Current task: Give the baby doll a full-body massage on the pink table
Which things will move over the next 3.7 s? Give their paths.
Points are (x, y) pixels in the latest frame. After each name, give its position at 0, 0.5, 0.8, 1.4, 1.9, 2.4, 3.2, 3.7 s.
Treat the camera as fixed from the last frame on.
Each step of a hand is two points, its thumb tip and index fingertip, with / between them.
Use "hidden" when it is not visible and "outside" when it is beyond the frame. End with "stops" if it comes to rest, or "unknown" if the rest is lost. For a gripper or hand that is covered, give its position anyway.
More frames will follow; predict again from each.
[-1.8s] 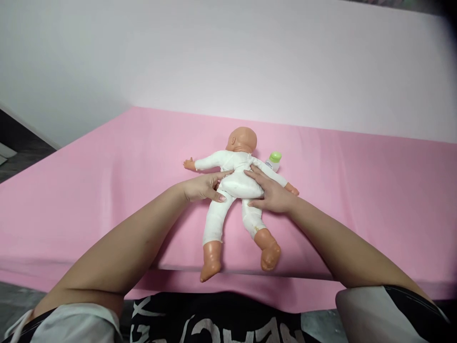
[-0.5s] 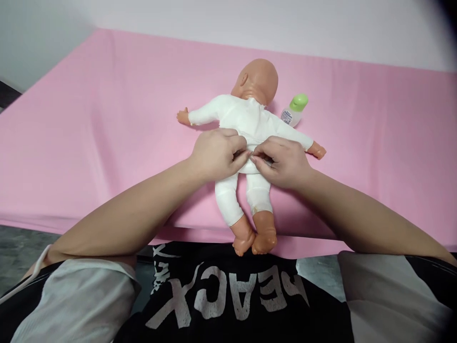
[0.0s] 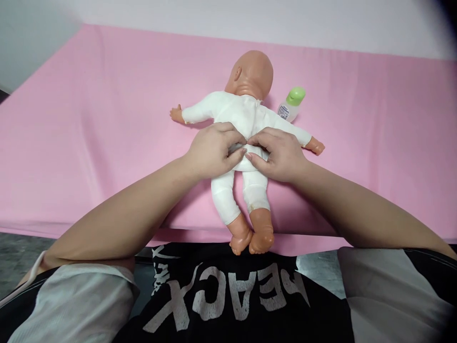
baby doll with white cloth body: (243, 130) (244, 129) (243, 131) (243, 133) (241, 145) stops
left hand: (244, 150)/(245, 145) (238, 141)/(247, 137) (238, 143)/(247, 136) (238, 144)/(250, 130) (244, 137)/(239, 142) (243, 142)/(244, 132) (244, 144)/(246, 119) (242, 142)/(243, 118)
right hand: (245, 154)/(248, 149) (249, 146)/(254, 136) (248, 146)/(247, 136) (247, 148)/(244, 130) (251, 146)/(246, 141) (251, 145)/(242, 133) (249, 147)/(243, 123) (247, 145)/(247, 120)

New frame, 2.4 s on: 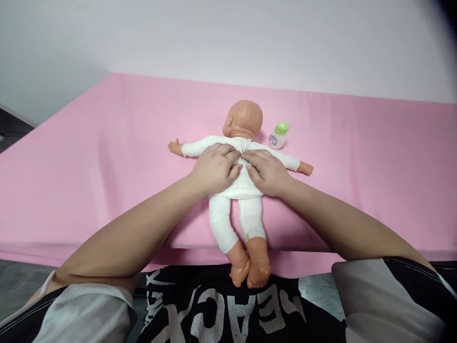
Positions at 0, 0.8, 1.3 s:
left hand: (240, 165)/(241, 157) (241, 167)/(242, 146) (240, 165)/(240, 145)
right hand: (247, 168)/(239, 158) (246, 169)/(240, 150) (244, 167)/(243, 147)

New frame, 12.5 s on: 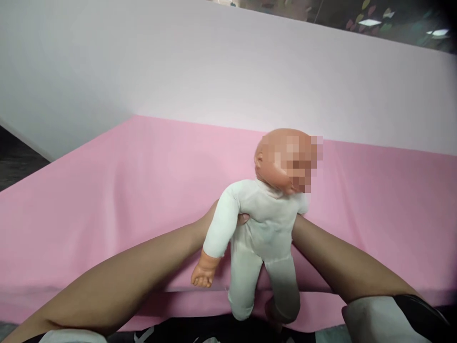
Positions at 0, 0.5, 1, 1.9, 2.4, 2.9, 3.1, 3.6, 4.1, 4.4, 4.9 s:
baby doll with white cloth body: hidden hidden (243, 194) (240, 196) (239, 199) (241, 202) stops

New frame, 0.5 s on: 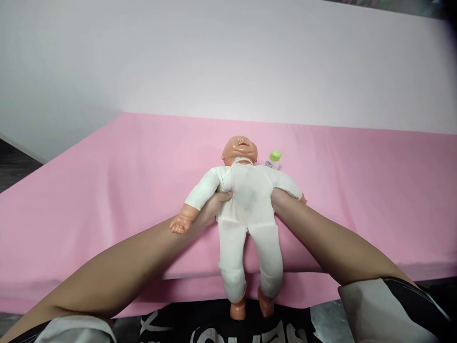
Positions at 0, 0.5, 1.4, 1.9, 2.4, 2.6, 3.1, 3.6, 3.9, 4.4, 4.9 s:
baby doll with white cloth body: hidden (235, 184) (233, 187) (234, 190) (236, 193) (236, 196) (235, 196) stops

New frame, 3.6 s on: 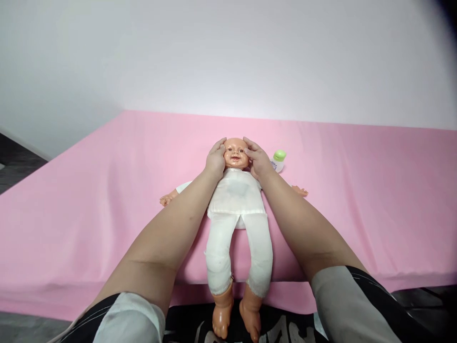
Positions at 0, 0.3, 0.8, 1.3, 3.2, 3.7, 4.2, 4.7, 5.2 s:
left hand: (228, 144)/(227, 139) (232, 149)/(226, 141) (228, 148)/(226, 140) (232, 149)/(226, 140) (233, 148)/(227, 139) (226, 145)/(223, 137) (232, 149)/(226, 140) (226, 146)/(224, 139) (214, 148)/(213, 144)
right hand: (242, 149)/(243, 139) (234, 148)/(242, 141) (241, 147)/(242, 141) (232, 148)/(240, 141) (233, 147)/(241, 140) (241, 146)/(240, 138) unknown

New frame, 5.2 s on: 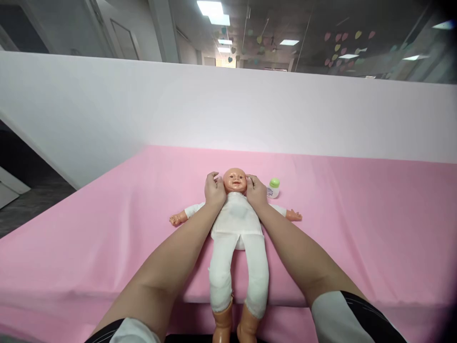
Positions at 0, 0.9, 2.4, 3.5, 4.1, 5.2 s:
left hand: (221, 175)/(220, 172) (237, 185)/(227, 170) (229, 177)/(226, 170) (232, 178)/(226, 170) (232, 179)/(225, 170) (228, 176)/(226, 169)
right hand: (249, 177)/(245, 176) (235, 184)/(245, 170) unknown

